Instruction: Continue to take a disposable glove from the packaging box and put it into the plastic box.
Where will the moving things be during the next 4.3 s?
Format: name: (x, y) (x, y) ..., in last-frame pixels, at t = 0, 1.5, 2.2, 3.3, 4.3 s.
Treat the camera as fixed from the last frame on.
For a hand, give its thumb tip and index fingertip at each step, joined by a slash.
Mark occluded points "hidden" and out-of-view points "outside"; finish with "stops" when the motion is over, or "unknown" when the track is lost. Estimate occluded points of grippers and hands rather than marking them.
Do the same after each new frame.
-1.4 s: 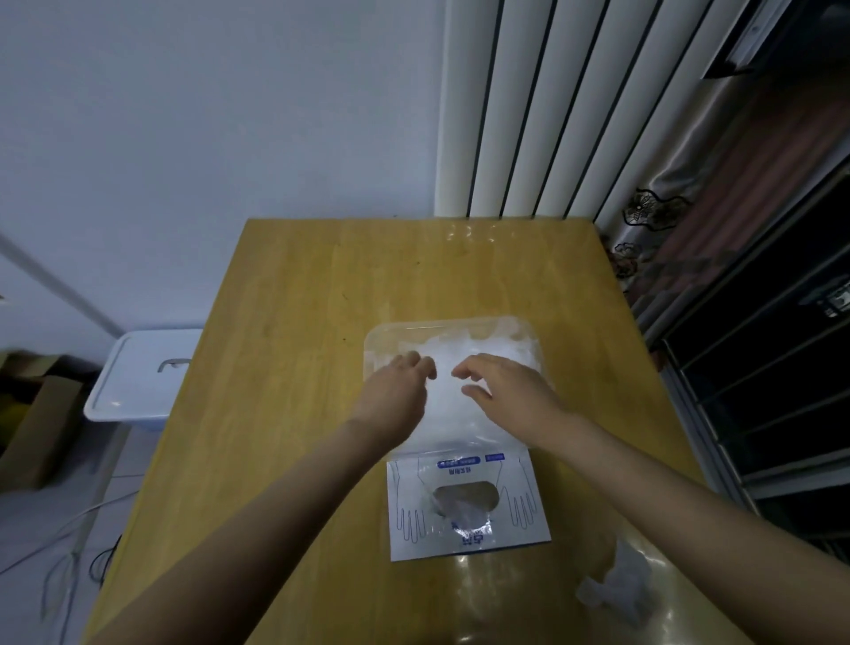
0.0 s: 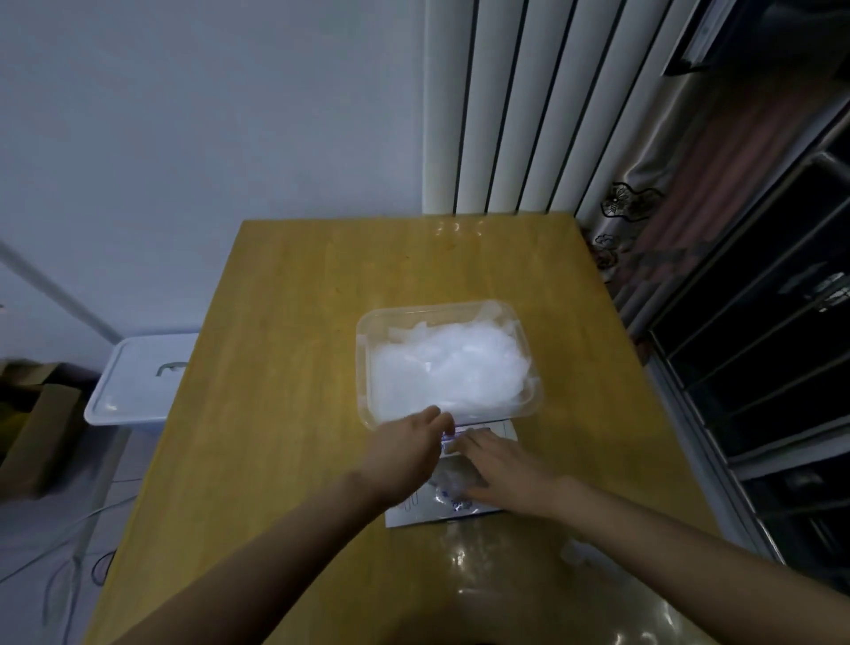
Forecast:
white and blue glove packaging box: (452, 476) (461, 495) (462, 490) (460, 489) (453, 487)
clear disposable glove: (452, 476) (488, 411) (492, 436) (483, 453) (487, 417)
left hand: (440, 430)/(455, 419) (462, 428)/(443, 395) (445, 449)/(454, 449) (437, 476)/(463, 473) (465, 364)/(464, 370)
right hand: (449, 486)/(444, 446) (517, 355)/(513, 363) (528, 369)/(522, 381) (499, 419)/(510, 426) (484, 378)/(493, 378)

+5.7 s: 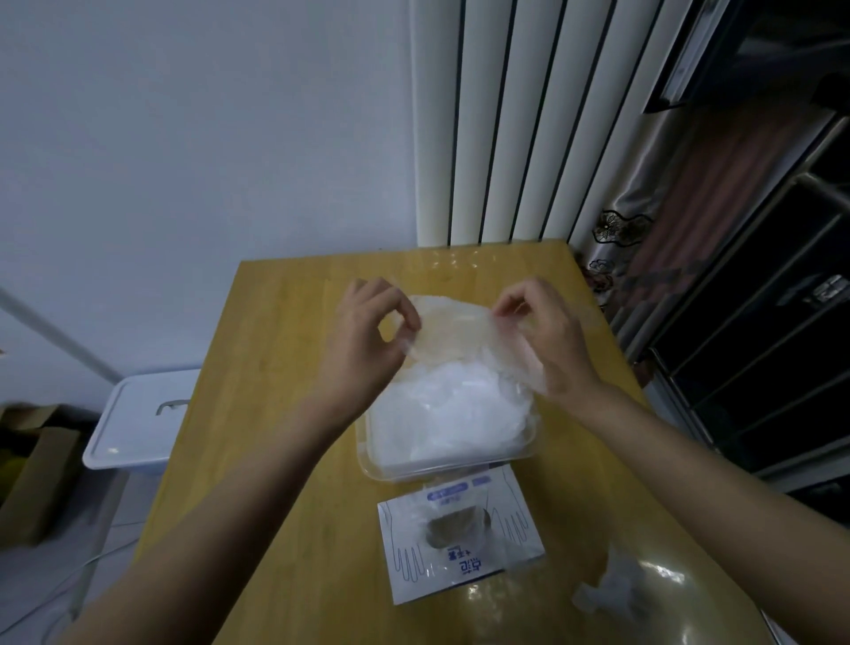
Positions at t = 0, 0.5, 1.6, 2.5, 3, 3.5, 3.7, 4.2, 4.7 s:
clear disposable glove: (458, 348) (442, 408) (439, 417) hidden hidden hidden hidden hidden hidden
clear disposable glove: (475, 529) (475, 529) (475, 529) (475, 529) (503, 540) (477, 509) (490, 497) (495, 465) (470, 408)
left hand: (410, 324)/(414, 325) (375, 430)/(388, 430) (399, 451)/(422, 405) (437, 532)/(449, 528) (433, 545)/(448, 498) (434, 548)/(446, 483) (433, 545)/(442, 503) (475, 433)/(486, 369) (452, 360)/(447, 340)
right hand: (506, 312)/(494, 312) (480, 413)/(454, 419) (458, 438)/(441, 394) (471, 535)/(459, 492) (489, 483)/(495, 481) (493, 480)/(503, 494) (512, 444)/(507, 451) (489, 403)/(466, 412) (495, 353)/(480, 353)

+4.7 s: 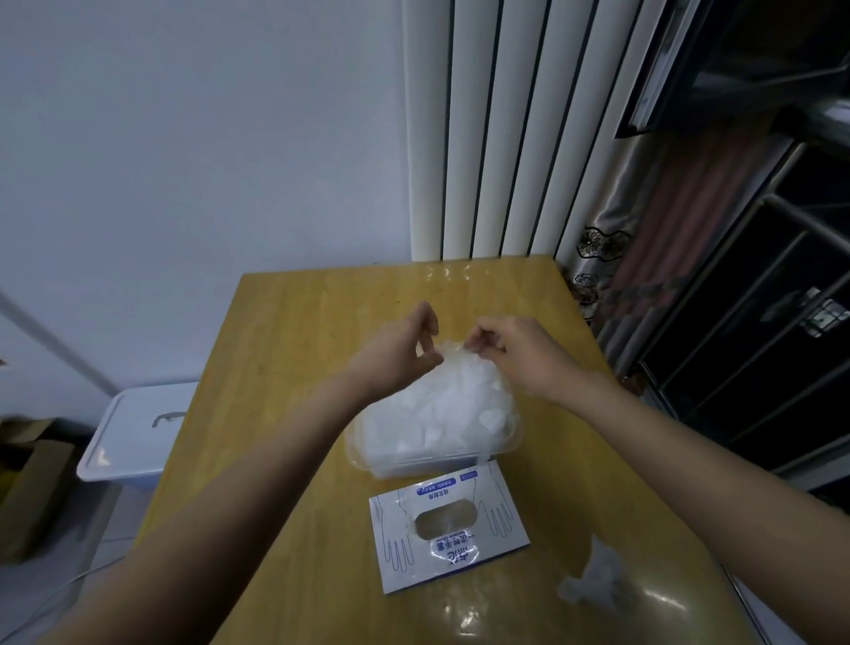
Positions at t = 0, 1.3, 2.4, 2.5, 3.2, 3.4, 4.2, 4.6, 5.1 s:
clear disposable glove: (454, 396) (421, 393) (428, 401) hidden hidden hidden hidden hidden hidden
clear disposable glove: hidden hidden hidden hidden hidden (446, 510) (453, 505) (449, 507) (458, 497)
left hand: (438, 353)/(433, 334) (382, 376)/(399, 365) (394, 395)/(402, 375) (401, 398)/(421, 376) (408, 572)/(425, 484) (409, 574)/(421, 487) (434, 489)/(433, 490) (434, 480)/(431, 484) (436, 501)/(432, 504)
right hand: (477, 347)/(463, 347) (430, 377)/(430, 372) (435, 386)/(427, 377) (427, 415)/(426, 414) (441, 519)/(434, 524) (467, 493)/(461, 495) (475, 475)/(475, 487) (465, 489)/(460, 480) (463, 465)/(467, 482)

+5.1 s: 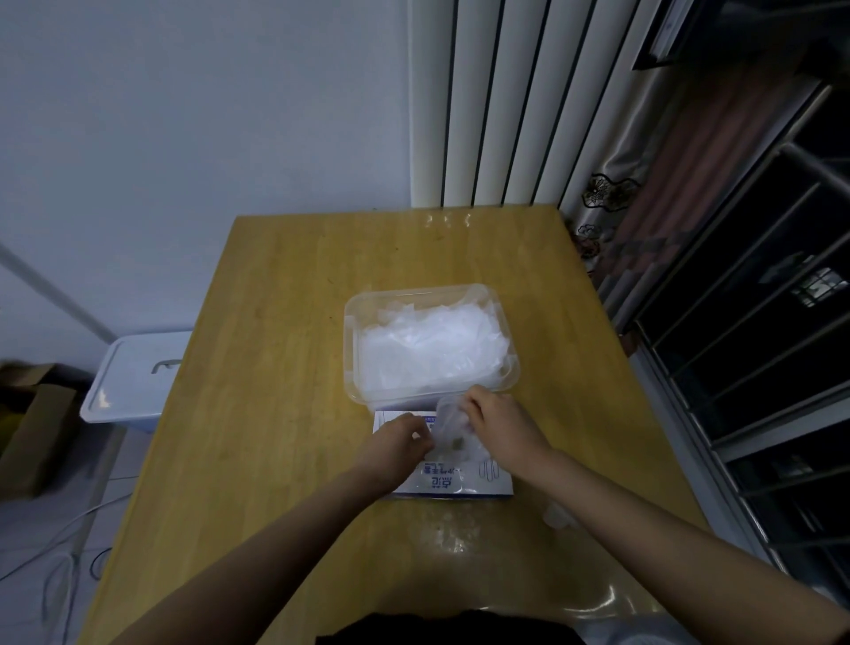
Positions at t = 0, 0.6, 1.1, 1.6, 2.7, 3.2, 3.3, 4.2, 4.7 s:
clear disposable glove: (454, 430) (454, 425) (462, 420) (468, 363) (452, 314) (442, 303) (434, 289) (430, 338) (426, 357)
left hand: (432, 435)/(428, 438) (443, 406)/(438, 414) (448, 442)/(442, 412) (444, 419)/(433, 406) (408, 313)/(398, 321) (388, 271)/(384, 275) (382, 251)/(380, 254) (397, 353)/(408, 318) (386, 382)/(409, 343)
right hand: (460, 400)/(463, 416) (444, 428)/(451, 382) (468, 374)/(467, 379) (510, 313)/(509, 321) (467, 282)/(472, 282) (488, 255)/(474, 252) (489, 263)/(466, 258) (431, 354)/(412, 321) (448, 370)/(430, 340)

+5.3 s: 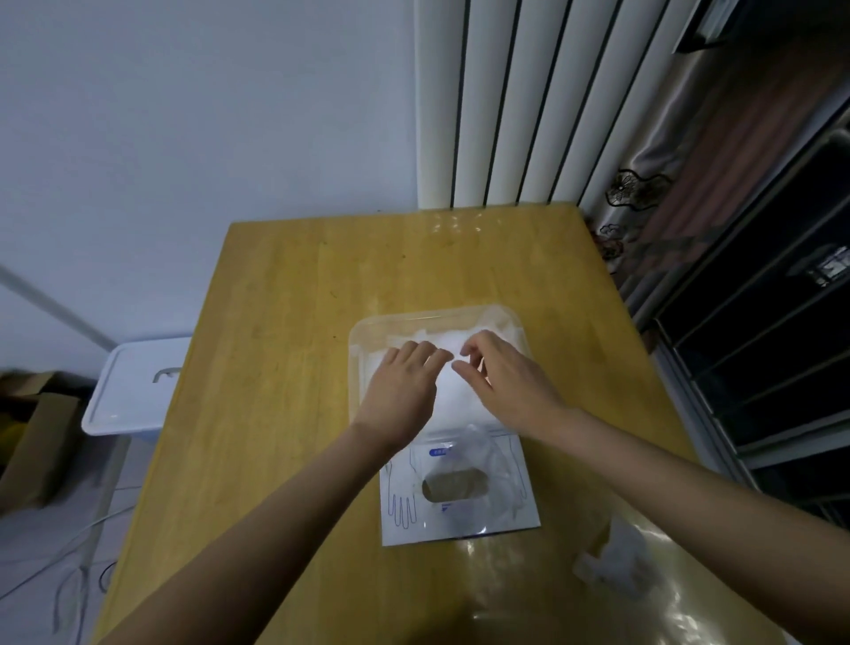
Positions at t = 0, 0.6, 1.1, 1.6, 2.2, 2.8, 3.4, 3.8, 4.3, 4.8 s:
clear disposable glove: (489, 472) (494, 472) (504, 412) (487, 406) (467, 399) (469, 377) (463, 257) (435, 384) (437, 384) (439, 390)
left hand: (412, 382)/(443, 358) (415, 496)/(433, 462) (451, 458)/(442, 446) (452, 359)/(451, 363) (449, 349)/(442, 360) (433, 350)/(432, 349) (381, 281)/(375, 292) (369, 382)/(398, 383) (424, 412)/(431, 373) (396, 419)/(423, 378)
right hand: (452, 359)/(462, 352) (511, 445)/(512, 459) (537, 355)/(537, 372) (482, 372)/(487, 317) (470, 373)/(475, 337) (472, 412)/(469, 396) (521, 268)/(511, 266) (507, 381)/(463, 386) (450, 410)/(430, 366) (478, 392)/(440, 365)

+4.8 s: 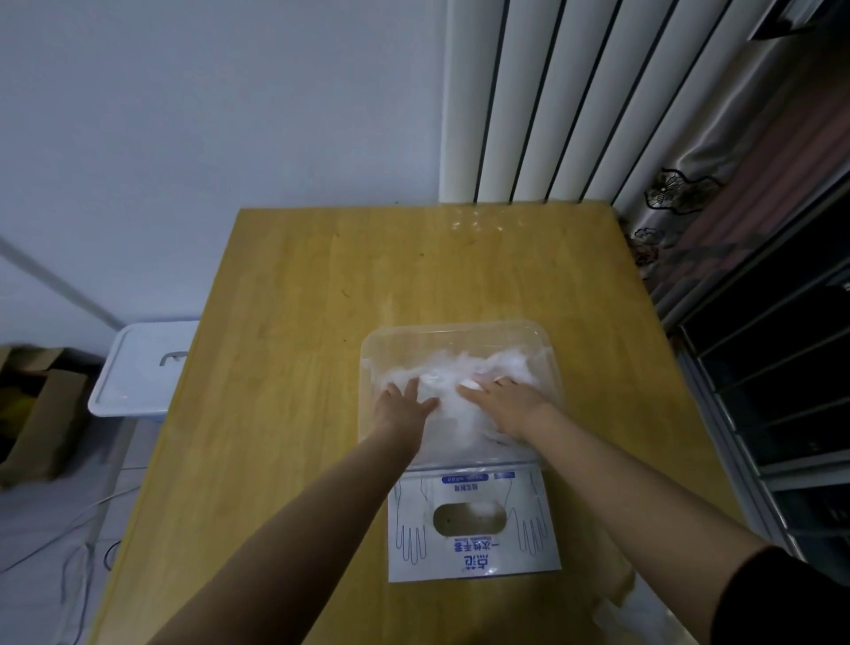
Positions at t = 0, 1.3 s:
left hand: (407, 435)/(437, 391) (443, 579)/(458, 508)
right hand: (496, 411)/(457, 379) (458, 569)/(441, 517)

